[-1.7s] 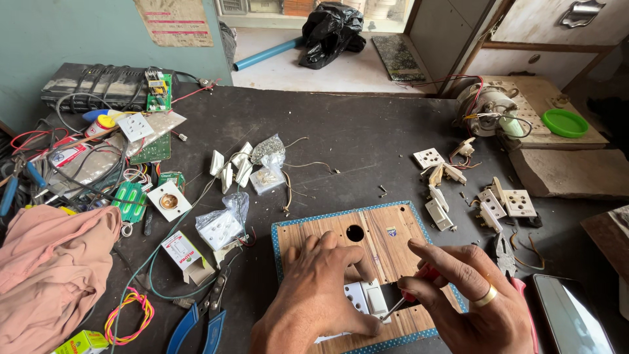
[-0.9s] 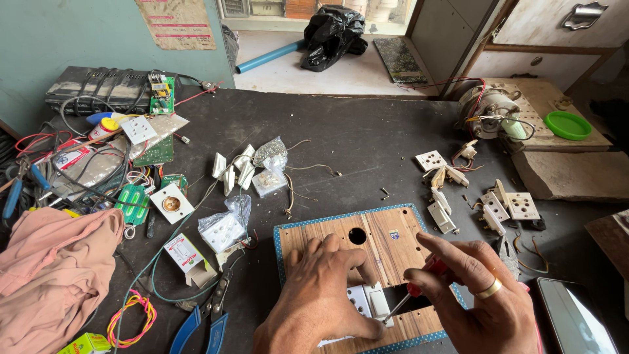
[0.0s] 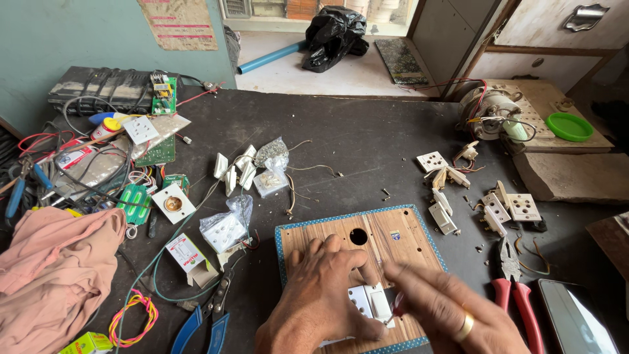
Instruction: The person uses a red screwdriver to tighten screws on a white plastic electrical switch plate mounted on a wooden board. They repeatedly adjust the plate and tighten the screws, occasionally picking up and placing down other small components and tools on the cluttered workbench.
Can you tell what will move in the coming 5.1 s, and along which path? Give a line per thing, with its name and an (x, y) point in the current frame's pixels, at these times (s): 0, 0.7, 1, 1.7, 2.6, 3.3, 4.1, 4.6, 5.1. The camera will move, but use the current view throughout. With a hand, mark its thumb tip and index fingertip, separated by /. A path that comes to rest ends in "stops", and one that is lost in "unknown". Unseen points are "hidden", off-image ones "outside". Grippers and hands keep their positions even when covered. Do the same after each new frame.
red screwdriver: (400, 303) (444, 258) (462, 240) (479, 206) (479, 206) (479, 206) (479, 206) (479, 206) (507, 194)
white rocker switch plate: (379, 304) (380, 301) (381, 294) (378, 282) (378, 282) (378, 282) (378, 282) (380, 288) (381, 289)
small white switch: (442, 203) (442, 203) (442, 203) (442, 203) (442, 203) (459, 202) (415, 257) (456, 213) (449, 216)
left hand: (374, 341)/(367, 289) (379, 339)/(365, 286) (373, 323)/(360, 281) (380, 289)/(362, 276) (284, 214)/(273, 207) (315, 213)/(311, 216) (352, 256)/(349, 251) (380, 298)/(361, 280) (381, 298)/(362, 280)
right hand: (420, 325)/(397, 288) (399, 326)/(394, 282) (469, 246)/(484, 214) (428, 254)/(437, 250) (455, 217)/(454, 192) (471, 226)/(470, 209) (430, 286)/(420, 267) (469, 227)/(473, 219) (494, 219)/(497, 210)

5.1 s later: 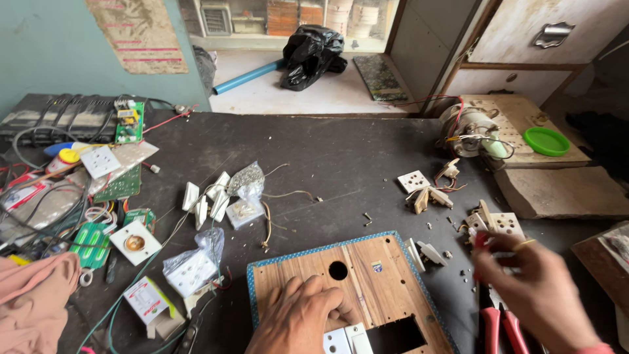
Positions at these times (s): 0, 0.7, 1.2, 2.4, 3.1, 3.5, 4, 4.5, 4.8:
red screwdriver: (479, 254) (356, 301) (332, 322) (304, 353) (312, 353) (319, 345) (336, 348) (329, 352) (338, 346)
white rocker switch plate: (358, 339) (356, 346) (358, 350) (356, 353) stops
left hand: (359, 349)/(340, 325) outside/(340, 325) outside/(337, 314) outside/(345, 320) outside/(341, 332) (341, 351)/(342, 336) (344, 348)/(348, 330) stops
right hand: (475, 251)/(478, 239) (376, 305)/(389, 262) (357, 325)/(371, 283) (377, 316)/(354, 288) (371, 311)/(355, 286) (382, 307)/(357, 274) (377, 313)/(356, 286) (379, 316)/(358, 288) (375, 321)/(352, 294)

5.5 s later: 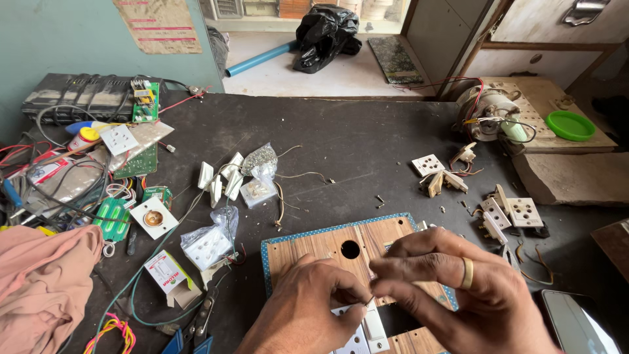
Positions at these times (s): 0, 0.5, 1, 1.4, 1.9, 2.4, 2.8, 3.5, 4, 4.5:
red screwdriver: (374, 286) (378, 283) (377, 279) (378, 286) (383, 294) (377, 290) (417, 262) (429, 262) (391, 274) (375, 288)
left hand: (360, 310)/(364, 303) (363, 310)/(362, 302) (361, 311)/(364, 301) (364, 311)/(364, 300) (367, 315)/(367, 305) (372, 313)/(366, 303) (375, 311)/(364, 306) (372, 302)/(358, 296) (367, 314)/(362, 304) (365, 315)/(361, 298)
right hand: (392, 292)/(375, 269) (398, 281)/(383, 260) (392, 287)/(373, 261) (395, 289)/(378, 263) (396, 286)/(384, 264) (392, 283)/(382, 261) (422, 248)/(409, 221) (436, 234)/(437, 211) (394, 257)/(395, 236) (378, 289)/(362, 253)

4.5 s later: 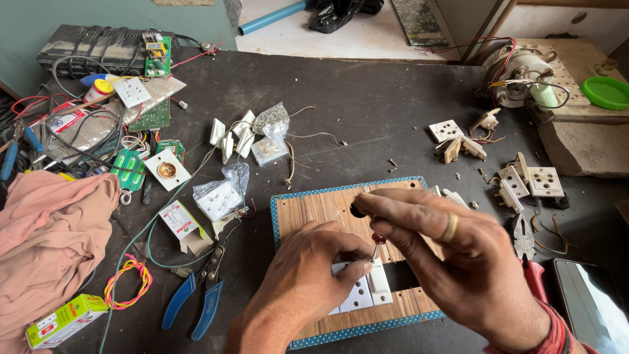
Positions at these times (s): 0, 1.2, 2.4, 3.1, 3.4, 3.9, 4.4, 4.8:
red screwdriver: (379, 237) (406, 237) (397, 221) (387, 219) (388, 236) (396, 230) (426, 231) (425, 271)
left hand: (368, 269)/(365, 254) (375, 257)/(358, 250) (371, 261)/(371, 253) (369, 261)/(368, 253) (370, 262)/(370, 254) (375, 259)/(370, 253) stops
right hand: (383, 239)/(369, 202) (410, 235)/(414, 196) (405, 220)/(389, 175) (393, 230)/(385, 191) (397, 232)/(385, 202) (403, 219)/(395, 187) (435, 209)/(427, 179) (422, 262)/(433, 225)

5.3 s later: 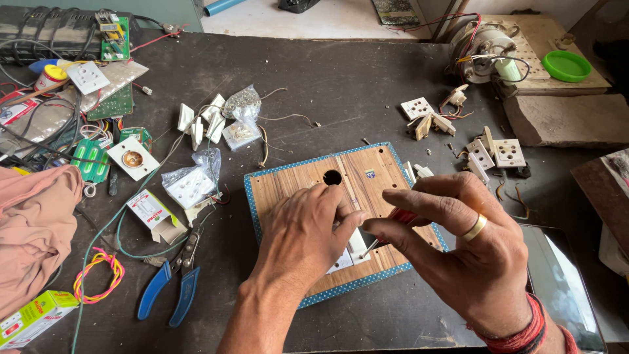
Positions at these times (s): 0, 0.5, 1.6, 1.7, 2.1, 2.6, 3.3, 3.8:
red screwdriver: (395, 222) (384, 234) (378, 242) (379, 237) (378, 241) hidden hidden hidden
left hand: (360, 221)/(339, 223) (318, 205)/(318, 193) (356, 274)/(359, 257) (355, 274)/(360, 259) (357, 274)/(360, 258) (356, 272)/(363, 259) (354, 272)/(361, 256) (358, 268)/(363, 258)
right hand: (375, 233)/(394, 191) (387, 248)/(377, 204) (393, 250)/(381, 222) (400, 254)/(382, 224) (399, 257)/(380, 230) (388, 254)/(372, 225) (389, 257)/(379, 232) (381, 244)/(370, 228)

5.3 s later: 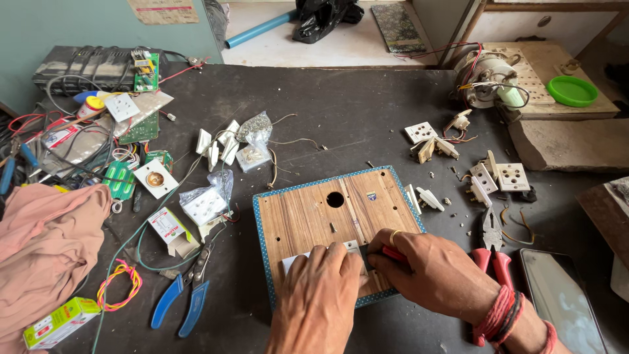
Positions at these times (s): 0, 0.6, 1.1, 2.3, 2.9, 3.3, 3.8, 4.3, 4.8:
small metal screw: (332, 227) (332, 227) (332, 227) (332, 227) (332, 227) (332, 227) (332, 227) (327, 213) (323, 199)
left hand: (361, 275)/(345, 272) (371, 284)/(347, 274) (373, 283)/(352, 267) (365, 286)/(357, 275) (370, 279)/(349, 271) (352, 256)/(342, 255) (343, 239)/(328, 207) (338, 218)/(346, 205) (318, 212)/(314, 195)
right hand: (373, 266)/(371, 250) (372, 268)/(371, 253) (376, 268)/(371, 253) (374, 269)/(369, 254) (374, 267)/(369, 251) (373, 268)/(368, 250) (371, 266)/(369, 251) (363, 284)/(356, 235) (363, 285)/(351, 240)

